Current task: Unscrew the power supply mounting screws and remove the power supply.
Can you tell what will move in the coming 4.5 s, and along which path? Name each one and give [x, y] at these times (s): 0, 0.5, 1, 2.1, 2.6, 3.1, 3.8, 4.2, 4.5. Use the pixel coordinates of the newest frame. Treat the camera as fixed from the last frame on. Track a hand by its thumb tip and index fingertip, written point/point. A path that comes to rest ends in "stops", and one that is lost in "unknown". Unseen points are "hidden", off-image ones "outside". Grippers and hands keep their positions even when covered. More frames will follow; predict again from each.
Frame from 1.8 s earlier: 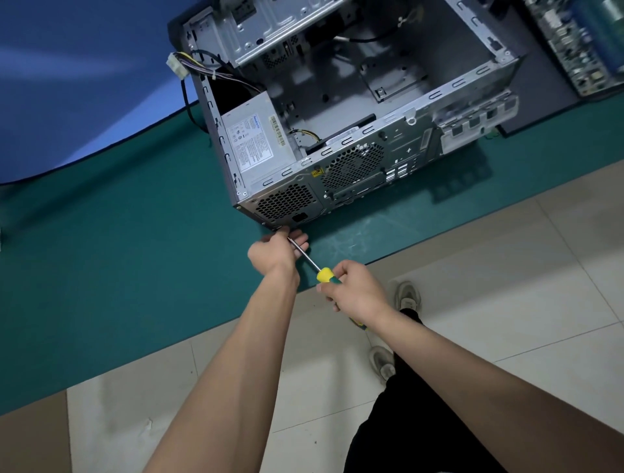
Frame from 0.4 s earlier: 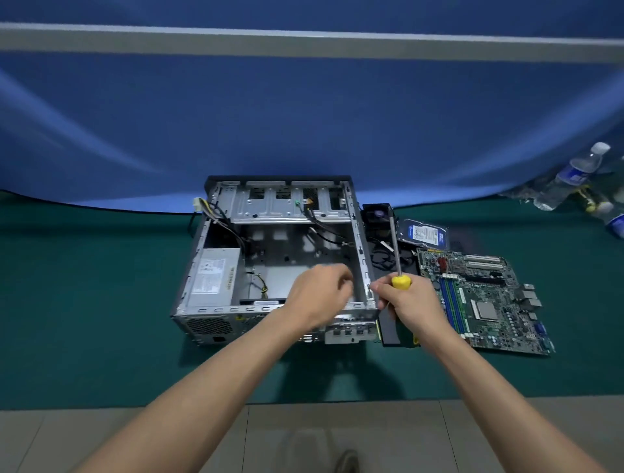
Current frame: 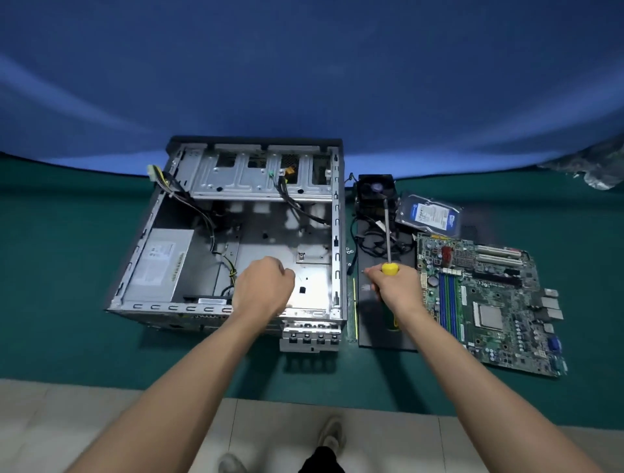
yellow and green screwdriver: [390, 269] [361, 246] [368, 253] [342, 297] hidden hidden hidden hidden hidden
gray power supply with cables: [164, 268] [164, 268] [164, 268] [164, 268] [164, 268] [158, 249] [162, 248] [173, 240] [178, 244]
left hand: [282, 270]/[280, 287] [277, 268]/[276, 285] [273, 267]/[274, 285] [258, 285]/[262, 289] [159, 310]/[178, 261] [166, 304]/[193, 263] [141, 263]/[157, 237] [135, 260]/[140, 224] [139, 257]/[142, 229]
right hand: [364, 270]/[365, 274] [349, 250]/[352, 256] [358, 255]/[357, 264] [275, 293]/[268, 286] [189, 290]/[199, 311] [197, 289]/[208, 309] [197, 271]/[209, 295] [168, 232]/[202, 235] [181, 231]/[209, 240]

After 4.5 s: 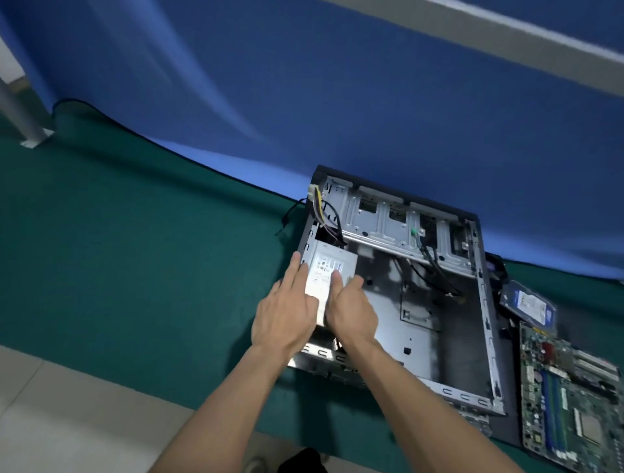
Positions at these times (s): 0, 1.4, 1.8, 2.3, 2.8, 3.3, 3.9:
gray power supply with cables: [330, 281] [350, 288] [360, 286] [425, 317] [476, 333] [452, 304] [454, 304]
left hand: [306, 290]/[305, 259] [303, 296]/[304, 251] [306, 288]/[312, 263] [329, 280]/[343, 239] [355, 262]/[344, 265] [400, 248]/[400, 294] [430, 262]/[439, 286]
right hand: [338, 270]/[348, 281] [336, 286]/[365, 250] [352, 275]/[386, 231] [423, 309]/[414, 235] [488, 342]/[470, 251] [461, 358]/[444, 263] [457, 341]/[451, 261]

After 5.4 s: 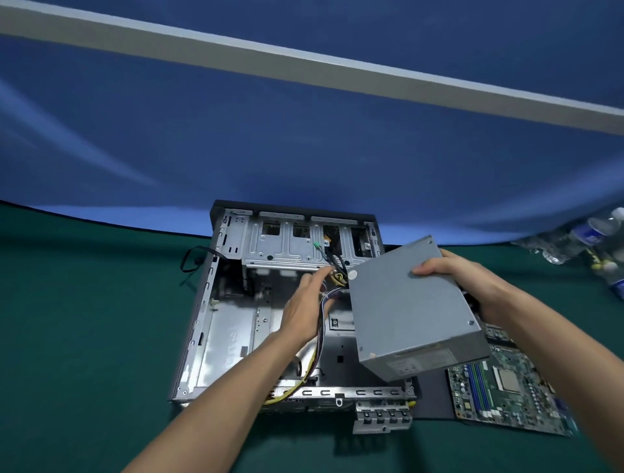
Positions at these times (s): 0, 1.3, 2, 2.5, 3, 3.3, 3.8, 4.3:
gray power supply with cables: [414, 310] [388, 313] [444, 279] [532, 312] [503, 332] [494, 330] [502, 343] [505, 354]
left hand: [331, 295]/[336, 267] [302, 297]/[295, 314] [427, 237]/[390, 249] [536, 291]/[487, 292] [473, 306]/[462, 325] [465, 302]/[445, 309] [435, 317]/[423, 316] [473, 329]/[444, 324]
right hand: [413, 274]/[410, 265] [390, 280]/[388, 270] [468, 262]/[455, 267] [534, 286]/[515, 294] [512, 308]/[501, 310] [509, 306]/[513, 312] [507, 307]/[515, 295] [508, 319]/[513, 307]

